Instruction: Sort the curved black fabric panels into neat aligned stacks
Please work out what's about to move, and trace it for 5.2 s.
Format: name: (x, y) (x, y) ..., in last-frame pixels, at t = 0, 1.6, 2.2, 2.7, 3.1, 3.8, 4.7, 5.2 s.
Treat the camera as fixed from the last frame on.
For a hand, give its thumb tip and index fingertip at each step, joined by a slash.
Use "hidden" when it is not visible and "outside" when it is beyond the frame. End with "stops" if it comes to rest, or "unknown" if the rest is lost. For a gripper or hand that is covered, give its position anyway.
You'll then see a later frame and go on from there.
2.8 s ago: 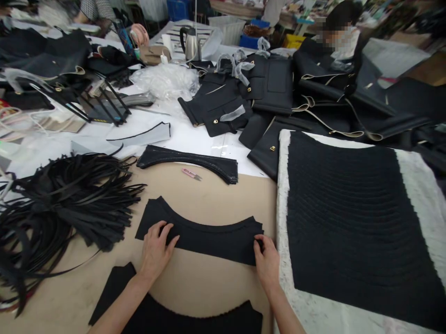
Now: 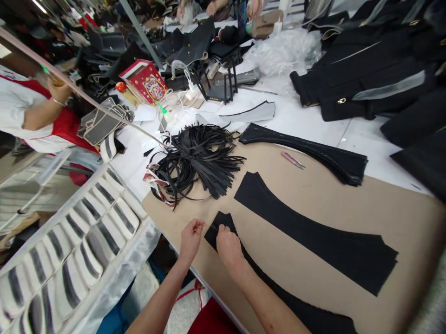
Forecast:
curved black fabric panel: (272, 292) outside outside (273, 290) (270, 283) (263, 276) (296, 261) (288, 233)
left hand: (202, 224)/(204, 225) outside (272, 332)/(255, 302) unknown

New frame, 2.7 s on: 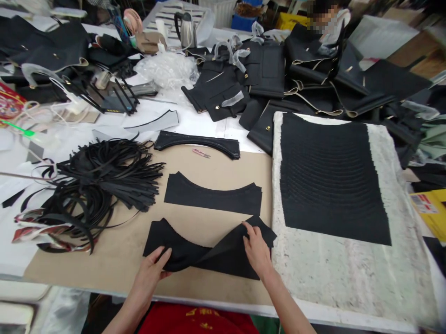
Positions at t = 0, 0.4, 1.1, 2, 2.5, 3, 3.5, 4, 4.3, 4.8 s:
curved black fabric panel: (213, 254) (205, 249) (203, 247) (214, 218) (212, 202) (216, 204) (217, 203) (212, 201) (214, 201) (217, 203)
right hand: (249, 237)/(245, 225) (242, 231)/(235, 231) (240, 248)/(240, 246) (265, 215)/(273, 211) (257, 201)/(264, 197) (257, 201)/(258, 201) stops

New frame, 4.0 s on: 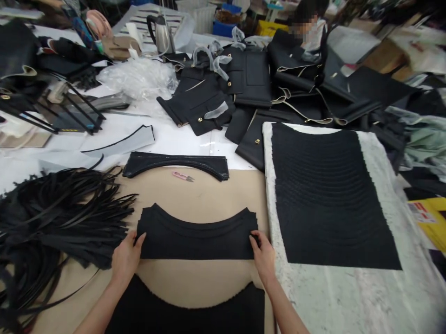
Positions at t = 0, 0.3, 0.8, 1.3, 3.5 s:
curved black fabric panel: (197, 244) (198, 244) (203, 246) (204, 246) (197, 256)
curved black fabric panel: (188, 321) (188, 321) (188, 321) (188, 321) (200, 326)
left hand: (145, 233)/(141, 239) (145, 233)/(141, 240) (143, 234)/(141, 239) (143, 233)/(141, 238) outside
right hand: (254, 237)/(253, 233) (255, 238)/(254, 234) (252, 236)/(253, 234) (250, 236)/(252, 234) (121, 318)/(114, 321)

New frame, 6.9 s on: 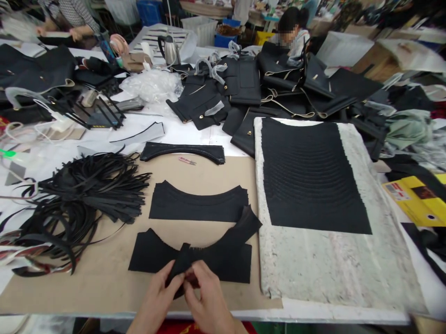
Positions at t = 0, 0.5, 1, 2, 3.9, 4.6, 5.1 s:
curved black fabric panel: (216, 252) (201, 250) (200, 251) (198, 215) (205, 215) stops
left hand: (188, 270)/(188, 264) (162, 262)/(161, 261) unknown
right hand: (189, 284)/(184, 281) (247, 221)/(251, 216) (248, 222)/(249, 221) (242, 208)/(245, 213) (243, 209)/(246, 212) (249, 208)/(252, 205) (242, 212)/(246, 210)

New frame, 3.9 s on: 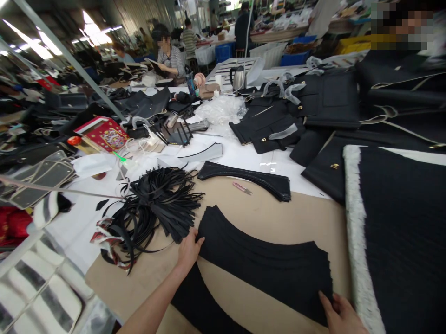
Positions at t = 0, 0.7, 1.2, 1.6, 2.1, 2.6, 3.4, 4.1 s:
curved black fabric panel: (258, 273) (258, 273) (255, 274) (255, 273) (250, 268) (256, 271) (254, 273) (252, 265)
left hand: (199, 238)/(197, 235) (206, 227)/(203, 219) (205, 238)/(200, 231) (197, 238)/(198, 231) (203, 237)/(199, 231) (208, 237)/(206, 229) (205, 226)/(205, 220) (206, 227)/(201, 228)
right hand: (322, 291)/(324, 295) (339, 300)/(344, 295) (322, 296)/(326, 293) (319, 300)/(320, 295) (327, 309)/(321, 297) (334, 288)/(332, 277) (316, 265)/(321, 263) (323, 269)/(326, 266)

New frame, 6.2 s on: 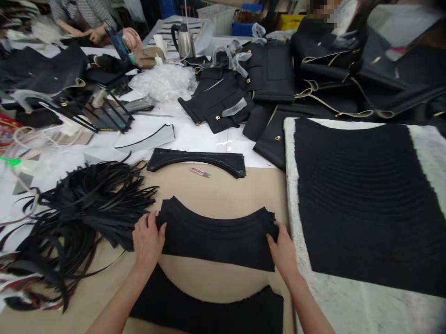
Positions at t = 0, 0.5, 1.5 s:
left hand: (166, 222)/(159, 213) (199, 257)/(205, 246) (200, 260)/(206, 249)
right hand: (272, 234)/(275, 223) (268, 245)/(263, 233) (272, 230)/(271, 229)

